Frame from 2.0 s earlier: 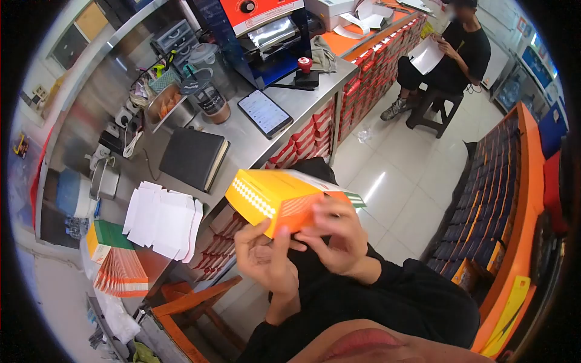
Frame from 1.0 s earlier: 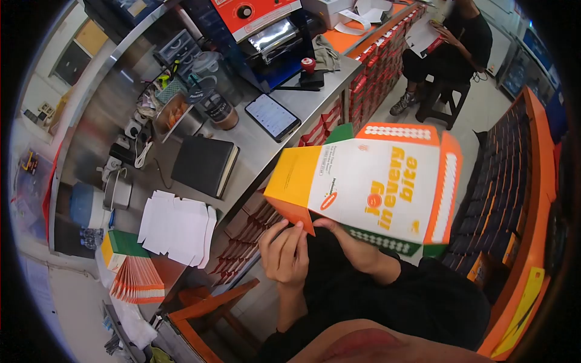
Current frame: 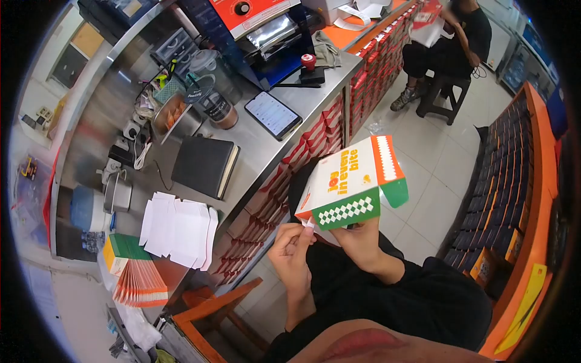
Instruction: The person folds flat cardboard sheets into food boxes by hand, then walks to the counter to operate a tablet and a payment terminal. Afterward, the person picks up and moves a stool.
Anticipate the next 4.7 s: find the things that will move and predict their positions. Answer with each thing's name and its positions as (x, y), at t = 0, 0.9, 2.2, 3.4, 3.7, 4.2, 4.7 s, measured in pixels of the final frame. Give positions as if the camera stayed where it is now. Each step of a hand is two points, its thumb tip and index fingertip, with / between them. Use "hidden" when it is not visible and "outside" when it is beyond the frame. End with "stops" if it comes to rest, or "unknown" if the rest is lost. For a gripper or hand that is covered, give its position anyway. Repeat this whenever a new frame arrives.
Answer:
printed cardboard food box: (350, 186) (367, 225) (273, 239) (311, 200) (319, 172) (356, 156) (325, 186)
left hand: (309, 229)/(309, 228) (313, 224)/(309, 220) (292, 230)/(277, 220) unknown
right hand: (324, 223)/(325, 206) (320, 238)/(318, 218) (321, 220)/(318, 192) (350, 195)/(352, 187) (355, 190)/(360, 174) (355, 181)/(346, 146) (350, 197)/(354, 168)

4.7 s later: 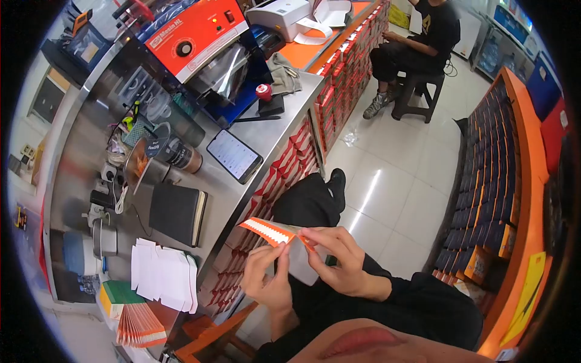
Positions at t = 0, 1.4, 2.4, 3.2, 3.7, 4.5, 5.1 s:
printed cardboard food box: (283, 241) (278, 273) (289, 272) (316, 266) (312, 249) (309, 251) (315, 257)
left hand: (286, 249)/(280, 244) (282, 273)/(265, 263) (253, 259)/(255, 256) (290, 266)/(285, 261) (301, 271)/(296, 266) (290, 264)/(289, 264) (287, 272)/(282, 271)
right hand: (311, 249)/(308, 226) (287, 275)/(300, 217) (310, 258)/(305, 254) (311, 252)/(336, 220) (309, 262)/(338, 245) (302, 261)/(320, 251) (306, 266)/(300, 258)

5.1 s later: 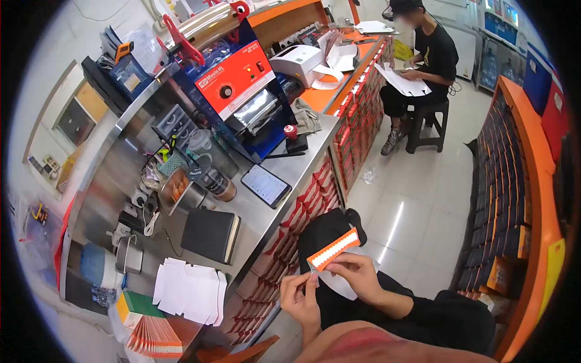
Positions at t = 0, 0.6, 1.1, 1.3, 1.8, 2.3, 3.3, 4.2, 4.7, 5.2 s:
printed cardboard food box: (338, 260) (340, 262) (345, 264) (344, 265) (349, 265) (350, 263) (347, 260) (315, 299) (342, 303) (320, 263)
left hand: (313, 275)/(309, 274) (318, 275)/(315, 277) (322, 277)/(319, 281) (323, 279)/(318, 282) (329, 278)/(321, 281) (331, 276)/(322, 275) (332, 271)/(329, 268) (297, 285)/(287, 288) (315, 279)/(320, 282) (297, 269)/(306, 266)
right hand: (330, 269)/(325, 263) (329, 271)/(327, 264) (333, 273)/(327, 268) (331, 273)/(325, 269) (334, 275)/(328, 268) (333, 271)/(327, 264) (338, 263)/(334, 254) (328, 282)/(314, 247) (337, 266)/(336, 272) (331, 254)/(328, 258)

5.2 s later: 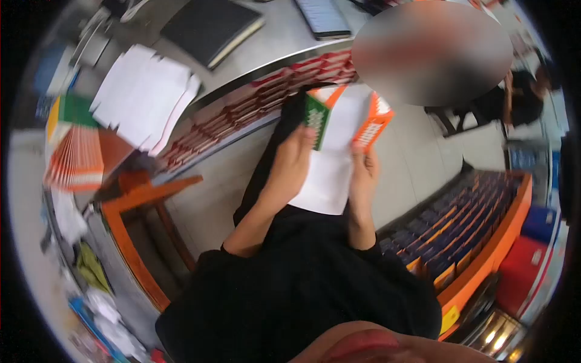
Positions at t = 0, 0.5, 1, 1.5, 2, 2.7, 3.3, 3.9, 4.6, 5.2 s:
printed cardboard food box: (338, 141) (313, 145) (194, 121) (70, 115) (68, 125) (67, 127) (66, 128) (67, 116) (60, 122) (60, 122)
printed cardboard food box: (145, 98) (145, 98) (145, 98) (145, 98) (145, 98) (145, 98) (145, 98) (145, 98) (141, 87) (131, 87)
left hand: (312, 130)/(317, 132) (279, 168)/(280, 161) (142, 186)/(106, 126) (49, 146)/(45, 133) (61, 131)/(55, 124) (90, 130)/(79, 117) (131, 129)/(113, 108) (160, 122)/(142, 97) (165, 122)/(163, 102) (148, 120)/(147, 118)
right hand: (358, 140)/(346, 140) (329, 175)/(325, 151) (279, 201)/(283, 99) (277, 175)/(268, 132) (266, 176)/(254, 144) (296, 168)/(288, 141) (307, 161)/(299, 143) (322, 166)/(315, 149) (327, 168)/(321, 150) (309, 165)/(299, 146)

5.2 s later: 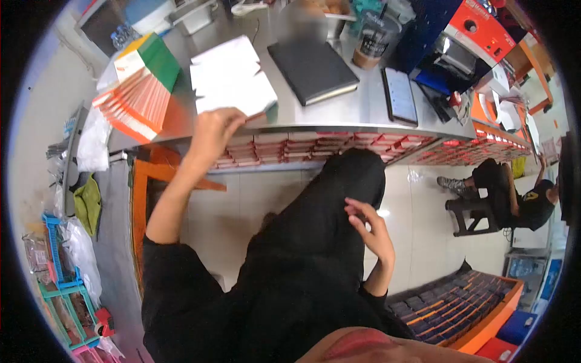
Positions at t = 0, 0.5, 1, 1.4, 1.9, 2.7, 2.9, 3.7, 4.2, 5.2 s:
printed cardboard food box: (231, 80) (232, 80) (170, 64) (349, 216) (427, 237) (433, 271) (424, 248) (415, 195) (399, 195) (404, 189)
left hand: (241, 119)/(241, 117) (242, 121)/(245, 113) (188, 123)/(175, 118) (371, 250)/(381, 249) (405, 292)/(417, 293) (412, 264)/(415, 254) (411, 250)/(414, 239) (406, 207)/(404, 197) (395, 193)/(385, 193) (400, 198)/(398, 182)
right hand: (351, 219)/(349, 202) (351, 223)/(350, 206) (356, 214)/(362, 186) (384, 240)/(386, 214) (427, 308)/(461, 292) (425, 275)/(436, 277) (426, 254)/(439, 255) (406, 205)/(419, 200) (395, 199)/(401, 192) (398, 195)/(404, 187)

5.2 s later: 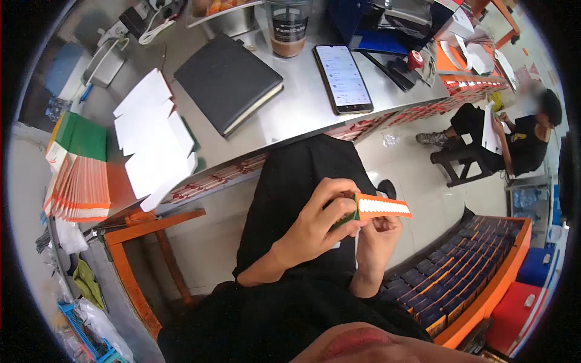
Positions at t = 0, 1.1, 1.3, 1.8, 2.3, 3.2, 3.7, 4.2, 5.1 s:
printed cardboard food box: (365, 209) (365, 187) (362, 182) (317, 199) (332, 199) (357, 201) (352, 199) (350, 195) (359, 192)
left hand: (360, 225)/(353, 210) (349, 198)/(344, 187) (352, 191)/(346, 178) (292, 160)/(277, 144) (342, 196)/(345, 184) (350, 201)/(349, 188) (348, 198)/(340, 186) (339, 193)/(329, 179) (304, 188)/(292, 172)
right hand: (360, 217)/(366, 204) (356, 191)/(390, 191) (355, 185)/(393, 186) (356, 203)/(369, 165) (364, 208)/(392, 181) (379, 224)/(439, 188) (375, 215)/(421, 172) (366, 211)/(424, 165) (356, 217)/(391, 205)

